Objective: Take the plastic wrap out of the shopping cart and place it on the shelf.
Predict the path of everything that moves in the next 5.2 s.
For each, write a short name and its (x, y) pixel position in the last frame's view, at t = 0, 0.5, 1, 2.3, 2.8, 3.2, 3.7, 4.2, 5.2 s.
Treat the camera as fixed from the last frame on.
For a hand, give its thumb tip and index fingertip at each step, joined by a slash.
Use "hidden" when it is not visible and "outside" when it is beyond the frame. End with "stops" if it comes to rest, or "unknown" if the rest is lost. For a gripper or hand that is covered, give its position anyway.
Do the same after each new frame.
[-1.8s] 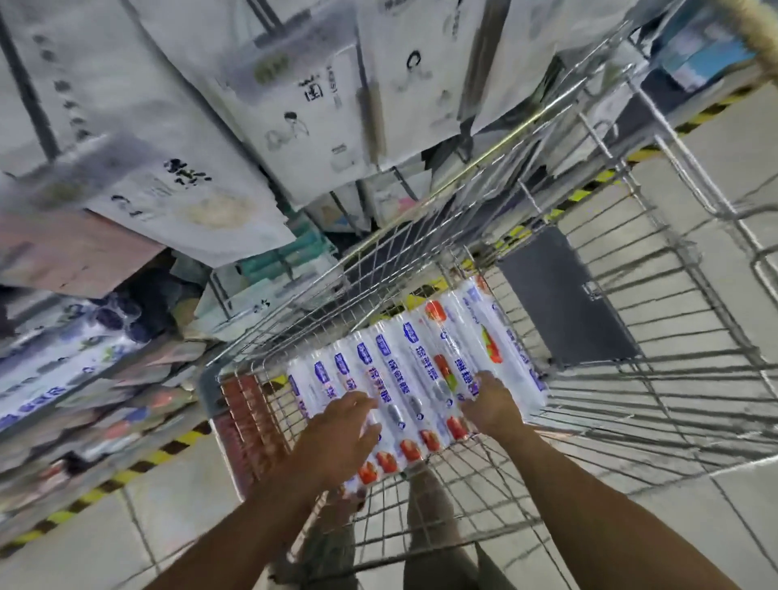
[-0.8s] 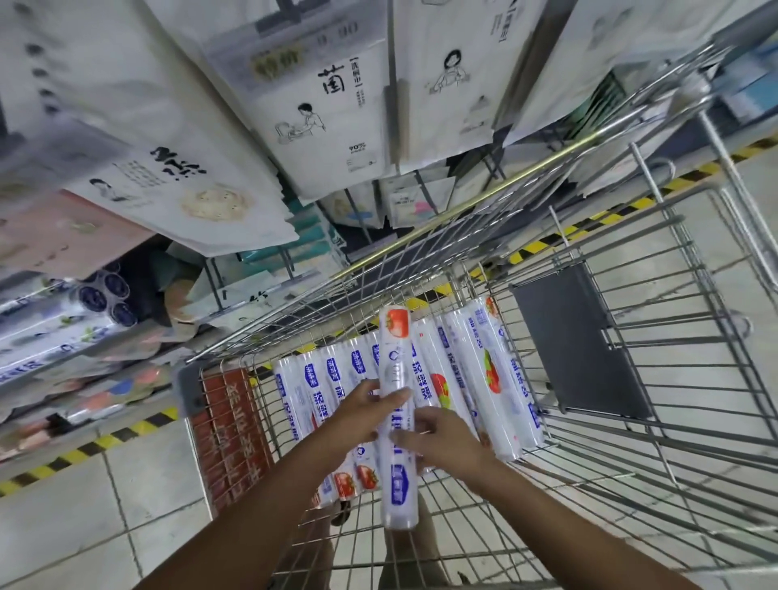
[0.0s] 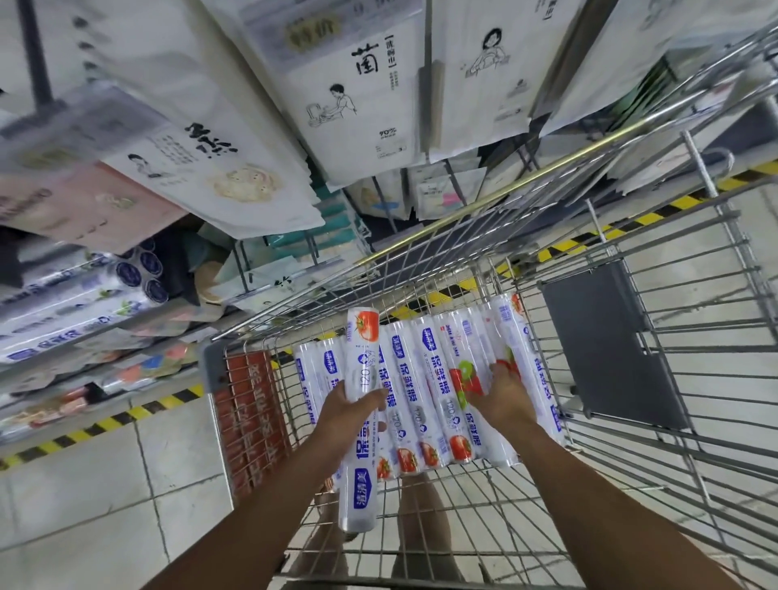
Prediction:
white plastic wrap roll with tomato print: (360, 420) (318, 436) (111, 565) outside outside hidden hidden hidden hidden
white plastic wrap roll with Fresh label: (494, 380) (480, 384) (261, 473) hidden hidden hidden hidden hidden hidden
left hand: (385, 390)/(378, 387) (351, 402)/(333, 388) (137, 531)/(129, 508) outside unknown
right hand: (461, 393)/(486, 374) (442, 387)/(462, 391) (237, 475)/(256, 450) unknown

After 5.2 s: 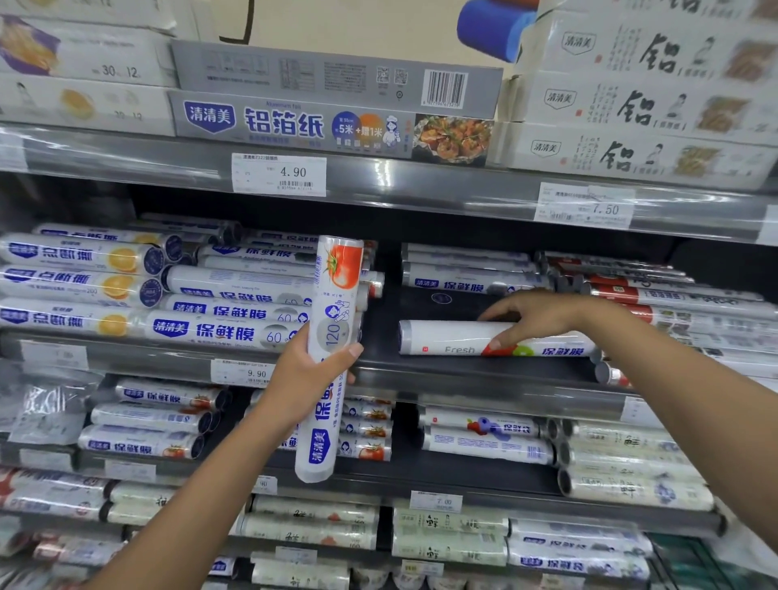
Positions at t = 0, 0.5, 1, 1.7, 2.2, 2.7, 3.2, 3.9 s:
white plastic wrap roll with tomato print: (328, 359) (328, 359) (331, 358) (353, 351) (359, 352) (404, 350) (443, 387) (501, 304)
white plastic wrap roll with Fresh label: (496, 339) (484, 322) (474, 316) (478, 287) stops
left hand: (357, 343)/(347, 332) (356, 343)/(348, 334) (360, 341)/(351, 334) (380, 329)/(369, 325) (387, 326)/(374, 324) (413, 301)/(413, 308) (498, 397)/(483, 377) (371, 326)/(359, 298)
right hand: (492, 347)/(477, 323) (477, 349)/(470, 304) (472, 324)/(455, 294) (471, 296)/(466, 268) (472, 296)/(467, 269) (448, 317)/(443, 310) (509, 366)/(463, 314) (512, 320)/(506, 279)

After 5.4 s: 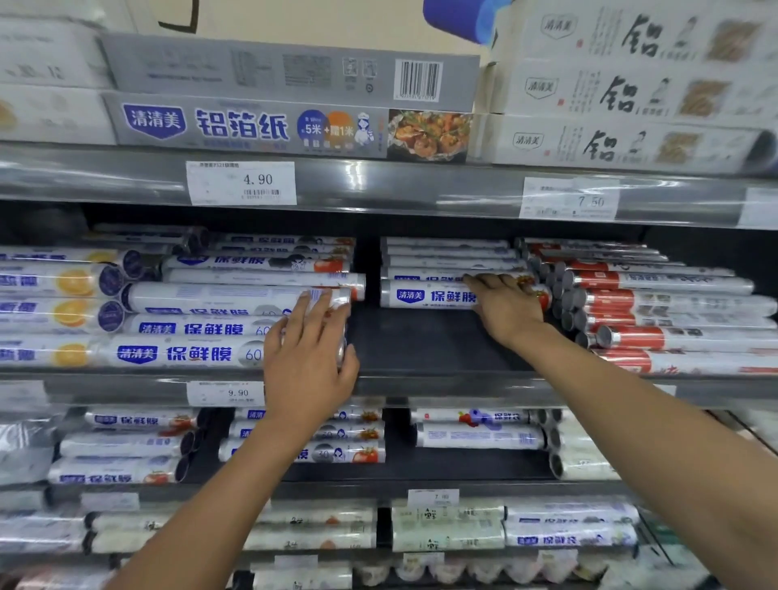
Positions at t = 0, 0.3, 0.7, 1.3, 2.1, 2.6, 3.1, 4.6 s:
left hand: (344, 346)/(335, 307) (346, 350)/(338, 308) (382, 357)/(369, 316) outside outside outside outside outside
right hand: (480, 305)/(469, 272) (494, 306)/(475, 272) (496, 332)/(488, 296) outside outside outside outside outside

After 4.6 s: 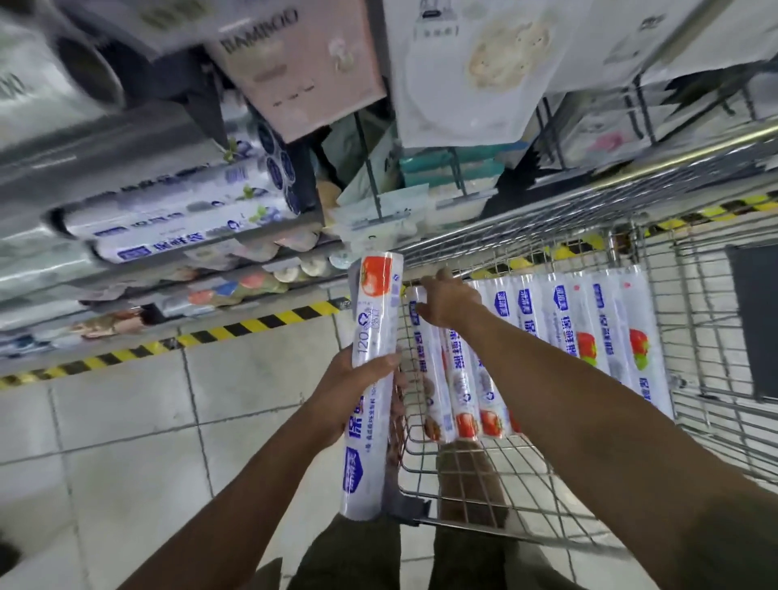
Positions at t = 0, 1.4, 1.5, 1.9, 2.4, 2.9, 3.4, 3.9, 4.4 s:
white plastic wrap roll with tomato print: (371, 384) (301, 471) (194, 553) outside hidden hidden hidden hidden hidden
white plastic wrap roll with tomato print: (430, 365) outside outside hidden hidden hidden hidden hidden hidden
left hand: (399, 359)/(397, 356) (320, 563)/(323, 519) outside unknown
right hand: (417, 308)/(428, 284) outside/(614, 533) outside unknown

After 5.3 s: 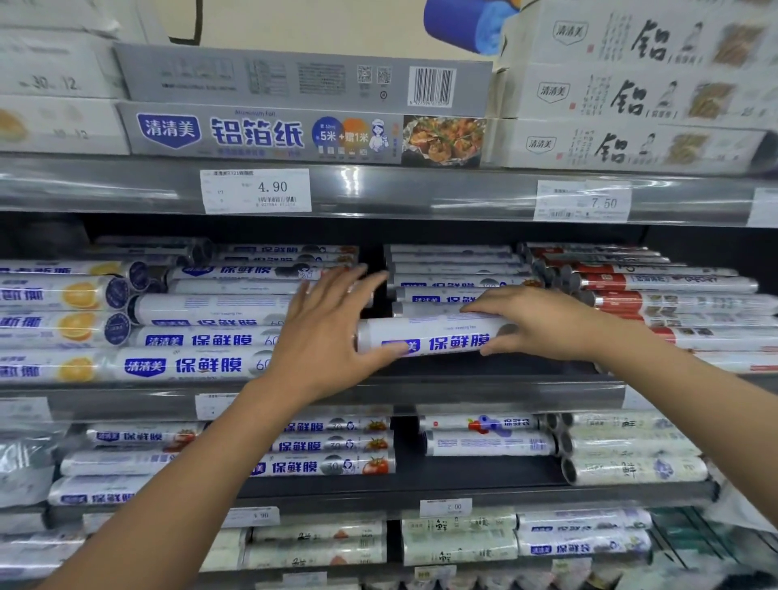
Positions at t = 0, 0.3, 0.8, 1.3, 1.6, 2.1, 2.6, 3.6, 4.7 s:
white plastic wrap roll with tomato print: (459, 333) (478, 333) (486, 337) (489, 339) stops
left hand: (402, 342)/(382, 271) (350, 334)/(339, 295) (348, 336)/(336, 296) (348, 338)/(336, 297) (410, 386)/(401, 355) outside outside outside outside
right hand: (480, 351)/(461, 308) (500, 349)/(485, 314) (504, 353)/(493, 316) (517, 360)/(514, 330) (569, 415)/(557, 394) outside outside outside outside

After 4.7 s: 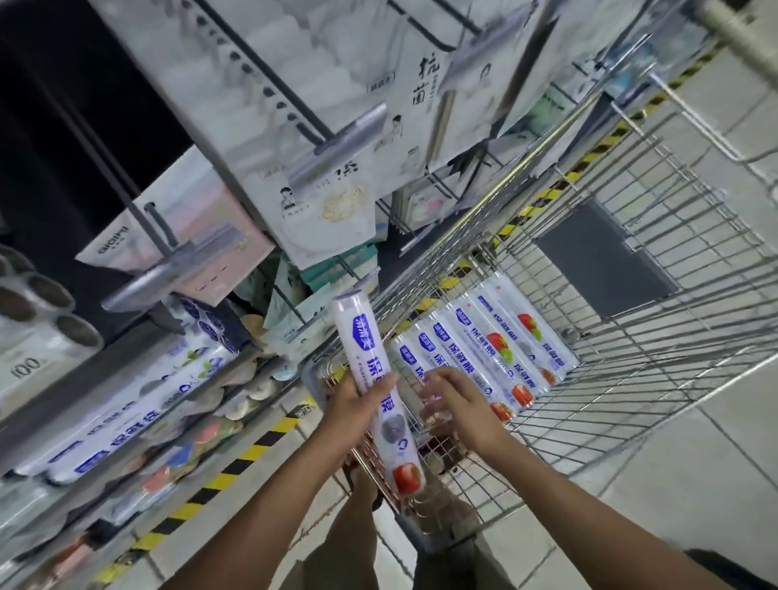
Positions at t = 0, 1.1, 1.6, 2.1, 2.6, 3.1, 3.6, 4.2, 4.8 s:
white plastic wrap roll with tomato print: (381, 395) (329, 402) (343, 397) (284, 554) hidden hidden hidden hidden hidden
white plastic wrap roll with tomato print: (447, 383) (423, 399) (454, 368) (479, 536) outside hidden hidden hidden hidden
left hand: (397, 376)/(392, 376) (345, 368)/(340, 372) (387, 383)/(365, 370) (345, 543)/(318, 509) unknown
right hand: (429, 381)/(424, 381) (412, 400)/(430, 384) (443, 393)/(446, 370) outside/(466, 543) unknown

